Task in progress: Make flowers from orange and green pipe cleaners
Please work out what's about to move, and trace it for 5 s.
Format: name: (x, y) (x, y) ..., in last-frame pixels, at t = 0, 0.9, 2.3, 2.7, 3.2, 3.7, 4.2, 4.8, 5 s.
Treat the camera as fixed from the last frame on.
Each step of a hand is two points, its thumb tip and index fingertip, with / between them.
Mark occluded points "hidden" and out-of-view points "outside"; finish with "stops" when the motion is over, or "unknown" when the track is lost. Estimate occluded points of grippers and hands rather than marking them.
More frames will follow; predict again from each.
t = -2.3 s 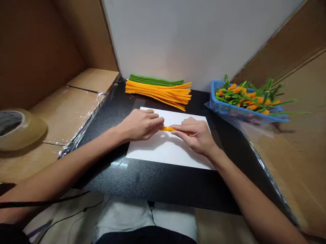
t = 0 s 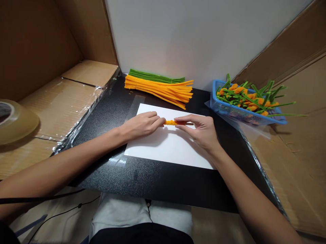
coiled orange pipe cleaner: (171, 123) (170, 126) (172, 128) (173, 128) (172, 127) (173, 116) (172, 121) stops
thin wooden stick: (173, 123) hidden hidden hidden hidden (171, 116) (171, 120) hidden hidden
left hand: (162, 124)/(160, 123) (162, 124)/(161, 127) (162, 127)/(167, 129) (162, 127)/(167, 130) (163, 128)/(167, 128) (157, 116)/(162, 115) (158, 116)/(163, 113) (159, 116)/(157, 115) (159, 117)/(158, 114)
right hand: (175, 125)/(174, 120) (170, 127)/(170, 128) (171, 134)/(170, 135) (171, 132)/(170, 134) (169, 131)/(168, 131) (183, 113)/(180, 122) (178, 120)/(178, 122) (178, 120)/(178, 124) (177, 120)/(178, 127)

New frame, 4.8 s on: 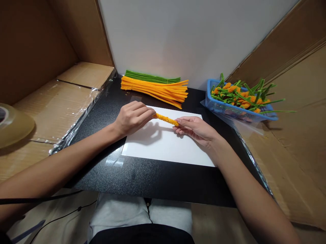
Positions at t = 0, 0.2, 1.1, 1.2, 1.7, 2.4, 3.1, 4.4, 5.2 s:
coiled orange pipe cleaner: (167, 119) (167, 119) (165, 119) (165, 120) (164, 120) (165, 123) (164, 131) (163, 127) (162, 128)
left hand: (155, 116)/(154, 115) (155, 117)/(154, 114) (153, 115)/(149, 117) (153, 116)/(149, 117) (153, 118)/(150, 118) (157, 122)/(154, 123) (160, 130)/(154, 135) (159, 125)/(157, 127) (159, 126)/(156, 128)
right hand: (174, 120)/(174, 124) (173, 120)/(174, 126) (171, 126)/(175, 123) (171, 125)/(175, 123) (172, 124)/(174, 125) (169, 127)/(171, 124) (161, 133)/(164, 133) (162, 129)/(165, 128) (164, 130)/(163, 129)

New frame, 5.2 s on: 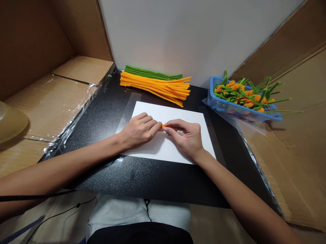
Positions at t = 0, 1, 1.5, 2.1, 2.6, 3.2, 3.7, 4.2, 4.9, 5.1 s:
left hand: (160, 125)/(157, 126) (163, 126)/(157, 126) (163, 125)/(157, 125) (162, 125)/(157, 125) (160, 124)/(158, 124) (161, 125)/(159, 124) (163, 121)/(158, 118) (163, 123)/(158, 121) stops

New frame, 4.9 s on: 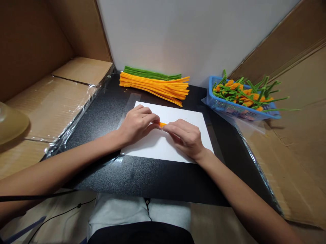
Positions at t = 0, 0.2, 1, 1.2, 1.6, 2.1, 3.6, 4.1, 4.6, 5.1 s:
thin wooden stick: hidden hidden hidden (163, 122) (160, 121) (146, 121) (198, 106) (199, 104) hidden hidden
left hand: (160, 123)/(156, 122) (159, 123)/(156, 123) (156, 123)/(154, 122) (156, 120)/(153, 119) (157, 122)/(158, 115) (159, 124)/(155, 123) (149, 114)/(147, 116) (150, 116)/(147, 117) stops
right hand: (169, 131)/(159, 129) (167, 132)/(159, 130) (163, 129)/(162, 125) (165, 126)/(166, 118) (168, 122)/(168, 123) (165, 123)/(164, 132) (206, 111)/(204, 111) (208, 107)/(207, 105) (169, 78)/(165, 79) (167, 79)/(165, 82)

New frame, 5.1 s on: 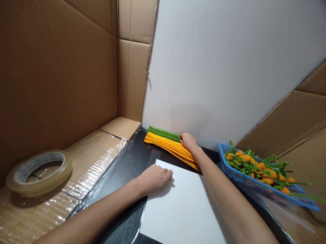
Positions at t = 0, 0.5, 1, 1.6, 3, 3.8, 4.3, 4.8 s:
right hand: (182, 140)/(180, 141) (183, 140)/(181, 140) (178, 141)/(178, 141) (171, 137)/(176, 141) (167, 131)/(168, 137) (163, 133)/(164, 135) (172, 140)/(171, 139) (169, 138)/(167, 139)

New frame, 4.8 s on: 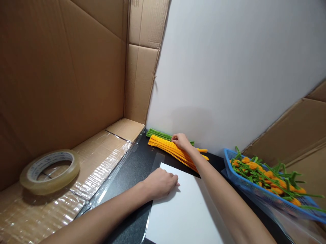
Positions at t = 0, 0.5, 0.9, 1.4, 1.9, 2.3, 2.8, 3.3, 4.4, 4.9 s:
coiled orange pipe cleaner: hidden hidden hidden hidden hidden hidden hidden hidden (176, 177) (182, 188)
green pipe cleaner: hidden hidden hidden hidden hidden hidden (167, 134) (162, 123) (255, 234) (234, 217)
right hand: (173, 141)/(171, 142) (169, 137)/(169, 137) (172, 140)/(172, 139) (178, 143)/(177, 142) (174, 142)/(175, 141) (174, 139)/(174, 140) (174, 136)/(171, 136) (171, 130)/(168, 129) (203, 189)/(201, 188) (195, 193)/(192, 196)

